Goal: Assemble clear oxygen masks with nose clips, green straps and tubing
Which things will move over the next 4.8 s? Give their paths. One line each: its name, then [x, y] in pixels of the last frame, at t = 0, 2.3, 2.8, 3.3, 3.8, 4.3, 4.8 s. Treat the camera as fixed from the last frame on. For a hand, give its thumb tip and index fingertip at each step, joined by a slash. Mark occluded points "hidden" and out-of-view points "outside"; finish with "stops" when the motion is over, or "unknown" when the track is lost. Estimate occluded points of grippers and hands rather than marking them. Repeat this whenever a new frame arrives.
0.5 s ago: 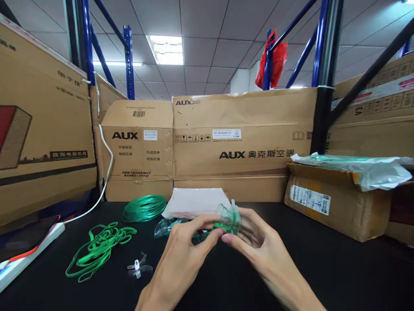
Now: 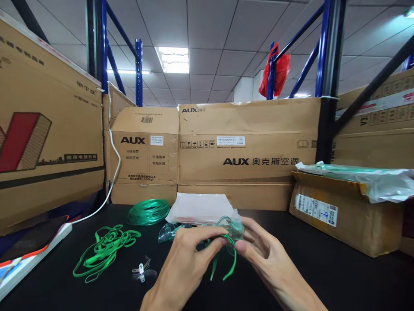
clear oxygen mask with green strap: [231, 231] hidden hidden [273, 273] [295, 262] stops
coil of green tubing: hidden [148, 207] [142, 185] [194, 203] [212, 302] [208, 297] [215, 294]
left hand: [223, 238]/[234, 231] [152, 209]/[151, 207] [143, 178]/[138, 183] [179, 196]/[178, 199] outside/[192, 291] outside outside

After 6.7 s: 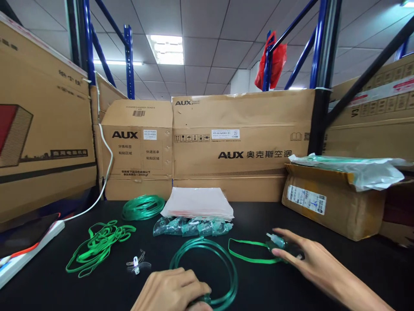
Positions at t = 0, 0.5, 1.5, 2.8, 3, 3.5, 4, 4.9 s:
clear oxygen mask with green strap: [284, 247] [282, 209] [270, 211] [232, 243] [231, 248] stops
coil of green tubing: [204, 273] [214, 271] [211, 275] [210, 281] [210, 284] [209, 285] [210, 289] [212, 289]
left hand: [216, 310]/[210, 293] [224, 258]/[221, 272] [211, 238]/[215, 240] [214, 239]/[216, 234] [214, 239]/[219, 236] [209, 235]/[215, 236] [207, 234]/[214, 241] [210, 241]/[214, 242]
right hand: [274, 244]/[270, 229] [266, 202]/[264, 199] [275, 200]/[262, 207] [223, 244]/[224, 244] [227, 244]/[223, 248] [224, 242]/[227, 256] [226, 247]/[222, 249] [225, 255]/[222, 235]

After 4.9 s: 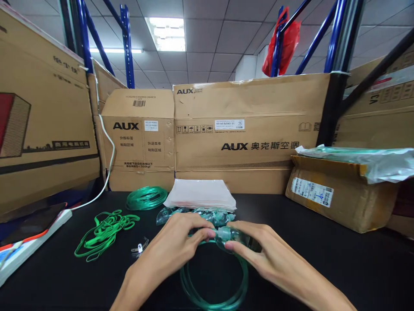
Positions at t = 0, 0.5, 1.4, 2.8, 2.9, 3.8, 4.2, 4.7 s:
left hand: [213, 230]/[217, 232] [212, 226]/[220, 230] [213, 227]/[218, 224] [206, 227]/[214, 232] [206, 227]/[214, 232] [207, 234]/[213, 242] stops
right hand: [227, 244]/[225, 225] [225, 237]/[221, 230] [224, 230]/[224, 239] [223, 239]/[217, 238] [224, 238]/[218, 236] [227, 241]/[217, 220] [225, 240]/[215, 226] [222, 243]/[217, 231]

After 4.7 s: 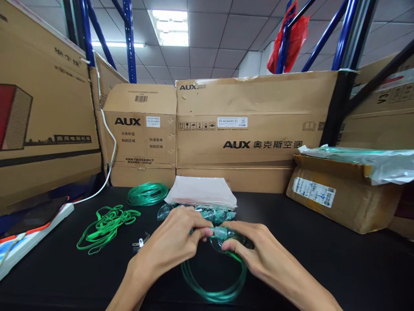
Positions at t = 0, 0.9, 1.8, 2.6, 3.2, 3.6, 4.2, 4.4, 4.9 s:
clear oxygen mask with green strap: [225, 238] [229, 237] [232, 238] [234, 237] [232, 242] [231, 241] [231, 240] [229, 242] [223, 245]
coil of green tubing: [213, 269] [213, 268] [213, 273] [214, 275] [214, 277] [213, 277] [214, 279] stops
left hand: [207, 228]/[212, 239] [211, 225]/[216, 223] [210, 221]/[215, 221] [210, 218]/[216, 224] [207, 221]/[214, 228] [208, 220]/[213, 230] [212, 232]/[215, 231] [208, 233]/[216, 237] [205, 226]/[213, 236]
right hand: [223, 240]/[218, 228] [224, 235]/[223, 239] [227, 249]/[220, 222] [228, 223]/[223, 246] [228, 228]/[222, 226] [226, 229]/[219, 225] [223, 244]/[223, 235] [219, 246]/[221, 236] [216, 238]/[217, 243]

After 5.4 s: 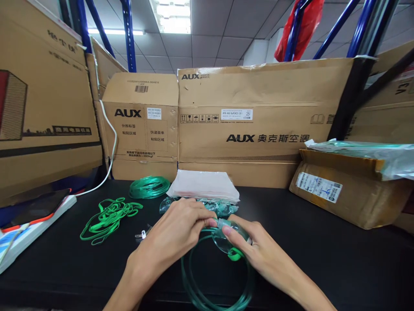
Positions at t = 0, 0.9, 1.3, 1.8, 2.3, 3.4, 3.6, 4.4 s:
clear oxygen mask with green strap: [228, 237] [238, 232] [239, 233] [238, 234] [237, 235] [231, 235] [230, 235] [243, 242]
left hand: [212, 218]/[220, 225] [215, 211]/[224, 216] [216, 210]/[225, 218] [215, 211]/[222, 220] [214, 211]/[220, 223] [211, 216]/[217, 227] [210, 216]/[218, 226] [222, 228]/[227, 232]
right hand: [220, 225]/[218, 237] [232, 217]/[224, 238] [232, 219]/[228, 239] [231, 221]/[233, 244] [230, 217]/[226, 240] [222, 236]/[225, 229] [223, 234]/[222, 228] [233, 239]/[229, 233]

